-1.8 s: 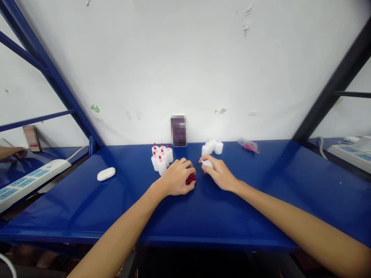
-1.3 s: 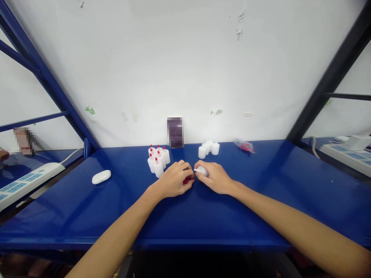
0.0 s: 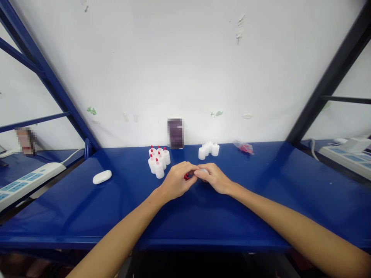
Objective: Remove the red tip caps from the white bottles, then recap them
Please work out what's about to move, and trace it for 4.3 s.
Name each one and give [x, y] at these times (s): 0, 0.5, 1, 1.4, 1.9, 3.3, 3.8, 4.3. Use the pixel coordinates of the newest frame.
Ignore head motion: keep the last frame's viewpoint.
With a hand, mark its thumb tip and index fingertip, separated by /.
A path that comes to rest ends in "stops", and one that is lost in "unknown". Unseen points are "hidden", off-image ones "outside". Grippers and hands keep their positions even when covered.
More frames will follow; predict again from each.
white plastic nozzle top: hidden [193, 174] [174, 171] hidden hidden hidden hidden hidden
left hand: [197, 174]/[199, 174] [190, 170]/[190, 173] [175, 165]/[173, 164] [189, 171]/[190, 171] [179, 161]/[183, 163] [180, 165]/[174, 171] [181, 165]/[177, 172] [190, 171]/[189, 175]

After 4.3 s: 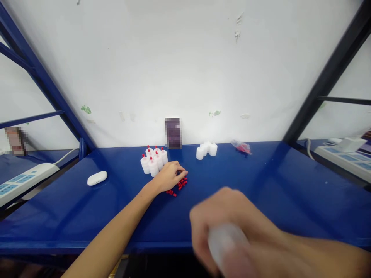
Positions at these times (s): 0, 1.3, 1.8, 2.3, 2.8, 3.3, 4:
white plastic nozzle top: hidden hidden [176, 160] [168, 164] hidden hidden [167, 165]
left hand: [187, 171]/[186, 176] [194, 178]/[197, 177] [176, 160]/[175, 158] [169, 157]/[170, 157] [176, 162]/[176, 160] [184, 175]/[182, 175] [193, 175]/[194, 176]

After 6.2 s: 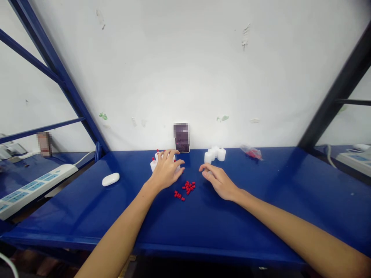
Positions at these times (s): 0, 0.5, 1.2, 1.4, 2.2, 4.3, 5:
left hand: [183, 167]/[183, 163] [181, 170]/[182, 171] [196, 174]/[202, 172] [200, 175]/[205, 173] [207, 177]/[207, 177] unknown
right hand: [203, 172]/[200, 174] [203, 172]/[200, 174] [203, 173]/[202, 179] [204, 172]/[202, 179] [206, 175]/[206, 181] [209, 168]/[206, 173] [202, 174]/[200, 156]

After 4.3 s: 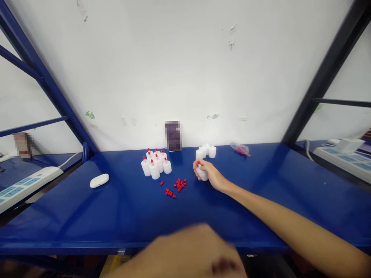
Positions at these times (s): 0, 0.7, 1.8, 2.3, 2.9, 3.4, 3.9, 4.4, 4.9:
stack of white plastic nozzle tops: [212, 152] [212, 152] [212, 150] [212, 150] [217, 155] [225, 159] [244, 162] [238, 159] [233, 157]
small red tip cap: [162, 183] [162, 183] [162, 183] [162, 183] [162, 183] [165, 178] [188, 166] [185, 169] [185, 170]
right hand: [198, 165]/[195, 170] [192, 171]/[190, 154] [214, 139]/[212, 135] [211, 141]/[210, 138] [218, 146]/[216, 144] [224, 152]/[223, 153] [234, 151]/[236, 158] [227, 147]/[226, 141] [224, 145]/[221, 141]

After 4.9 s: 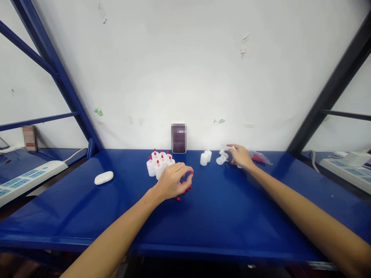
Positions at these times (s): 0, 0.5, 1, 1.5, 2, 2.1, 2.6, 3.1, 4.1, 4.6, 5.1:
stack of white plastic nozzle tops: [238, 162] [240, 171] [204, 188] [206, 189] [210, 193] [209, 193] [210, 186] [206, 187] [208, 187] stops
small red tip cap: [192, 172] [191, 171] [198, 170] [205, 177] [188, 174] [184, 174] [170, 171] stops
left hand: [190, 175]/[193, 174] [190, 173]/[191, 172] [200, 174]/[199, 171] [204, 179]/[205, 179] [208, 183]/[208, 181] [208, 183]/[208, 181] [170, 171]/[170, 171] [185, 179]/[185, 179] [202, 174]/[204, 178] [189, 170]/[192, 174] [165, 180]/[169, 181]
right hand: [229, 150]/[226, 146] [234, 160]/[232, 164] [192, 184]/[197, 194] [192, 187]/[199, 193] [202, 177]/[204, 195] [202, 177]/[204, 195] [205, 172]/[205, 183] [199, 176]/[201, 187] [203, 173]/[205, 190] [202, 169]/[206, 184] [203, 170]/[204, 184]

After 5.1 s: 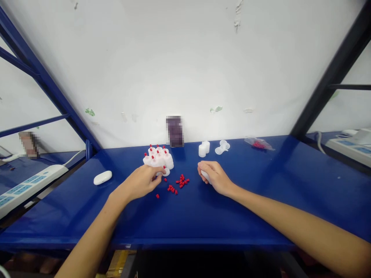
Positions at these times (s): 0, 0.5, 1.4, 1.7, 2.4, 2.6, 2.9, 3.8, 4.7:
stack of white plastic nozzle tops: [206, 176] [205, 176] [212, 186] [209, 188] [208, 182] [207, 183] [207, 183] [206, 185] [210, 188]
white plastic nozzle top: hidden hidden hidden hidden [170, 158] [165, 165] [165, 167] [163, 169] [163, 169]
small red tip cap: [166, 180] [164, 182] [205, 182] [193, 173] [166, 152] [164, 160] [165, 163] [162, 164] [162, 164]
small red tip cap: [158, 196] [158, 196] [158, 196] [158, 196] [158, 196] [158, 196] [158, 196] [158, 196] [205, 172]
left hand: [161, 175]/[167, 176] [160, 185]/[166, 183] [208, 183]/[208, 183] [208, 183]/[208, 184] [169, 156]/[171, 156] [161, 160]/[162, 158] [163, 163]/[162, 159] [163, 189]/[156, 194] [205, 160]/[203, 175]
right hand: [199, 162]/[202, 176] [198, 165]/[202, 178] [202, 175]/[208, 190] [201, 178]/[206, 193] [200, 168]/[197, 180] [198, 170]/[199, 182] [197, 172]/[200, 185] [196, 174]/[201, 187] [206, 164]/[203, 185]

